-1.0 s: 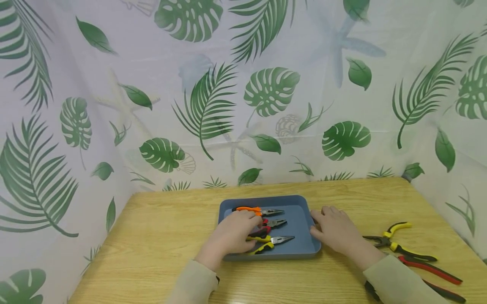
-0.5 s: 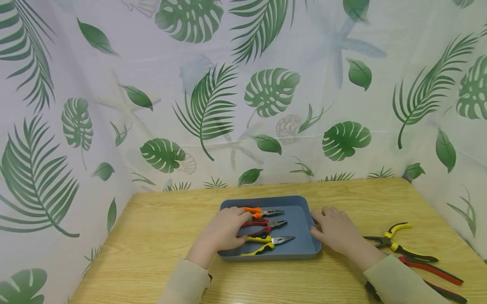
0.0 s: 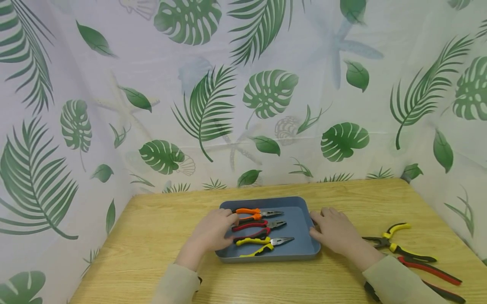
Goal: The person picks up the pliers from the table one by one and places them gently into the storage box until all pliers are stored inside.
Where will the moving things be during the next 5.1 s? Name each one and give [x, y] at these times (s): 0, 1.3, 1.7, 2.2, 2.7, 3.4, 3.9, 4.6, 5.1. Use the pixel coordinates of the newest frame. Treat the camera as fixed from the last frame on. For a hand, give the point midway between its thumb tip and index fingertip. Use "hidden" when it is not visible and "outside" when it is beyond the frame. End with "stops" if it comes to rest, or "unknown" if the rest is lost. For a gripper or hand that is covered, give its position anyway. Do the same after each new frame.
left hand: [244, 225] [227, 223] [230, 217] stops
right hand: [311, 218] [312, 219] [313, 220] [313, 221] [312, 220] [312, 220] [312, 216] [320, 218] [325, 219]

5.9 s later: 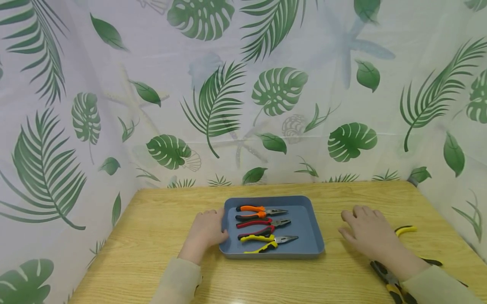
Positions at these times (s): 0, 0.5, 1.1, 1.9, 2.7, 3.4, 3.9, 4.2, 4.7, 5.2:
yellow and black needle-nose pliers with dark jaws: [403, 231] [403, 231] [403, 231] [403, 231] [403, 231] [389, 241] [391, 242] [391, 245] [394, 244] [394, 240]
right hand: [341, 221] [350, 220] [362, 219] [376, 221] [382, 228] [389, 228] [389, 228] stops

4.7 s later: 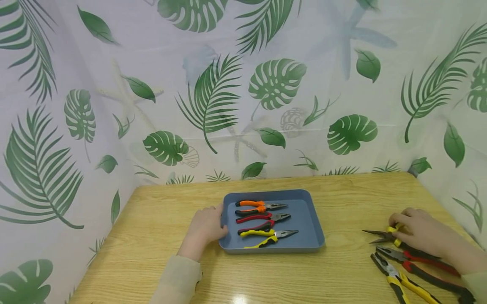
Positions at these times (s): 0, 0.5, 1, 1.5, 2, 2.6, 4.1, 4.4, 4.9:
yellow and black needle-nose pliers with dark jaws: [393, 236] [393, 232] [394, 232] [394, 232] [394, 231] [393, 231] [368, 211] [359, 209] [344, 208]
right hand: [385, 225] [386, 224] [385, 229] [386, 227] [386, 228] [385, 226] [362, 207] [355, 205] [340, 203]

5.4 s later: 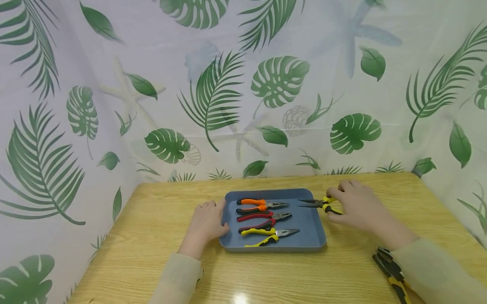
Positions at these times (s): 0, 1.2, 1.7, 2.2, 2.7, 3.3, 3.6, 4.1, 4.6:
yellow and black needle-nose pliers with dark jaws: [328, 204] [310, 203] [302, 204] [293, 205] [286, 207] [279, 209] [275, 209] [272, 208] [270, 209]
right hand: [328, 201] [312, 198] [304, 200] [297, 200] [290, 202] [283, 204] [281, 203] [277, 203] [275, 204]

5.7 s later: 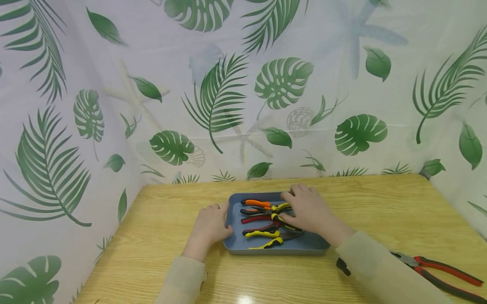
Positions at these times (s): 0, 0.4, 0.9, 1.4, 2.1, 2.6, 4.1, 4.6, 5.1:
right hand: [286, 203] [290, 204] [301, 204] [310, 205] [321, 205] [330, 206] [352, 215] [360, 218] [367, 222]

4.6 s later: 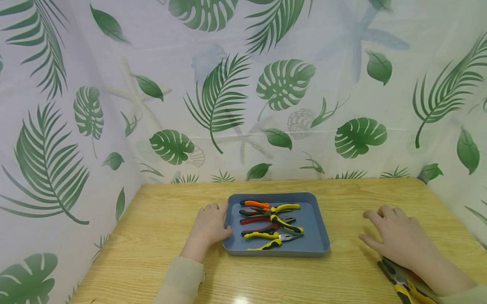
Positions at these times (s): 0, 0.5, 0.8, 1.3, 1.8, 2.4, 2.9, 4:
right hand: [359, 221] [366, 224] [369, 227] [376, 229] [384, 237] [393, 249] [402, 257] unknown

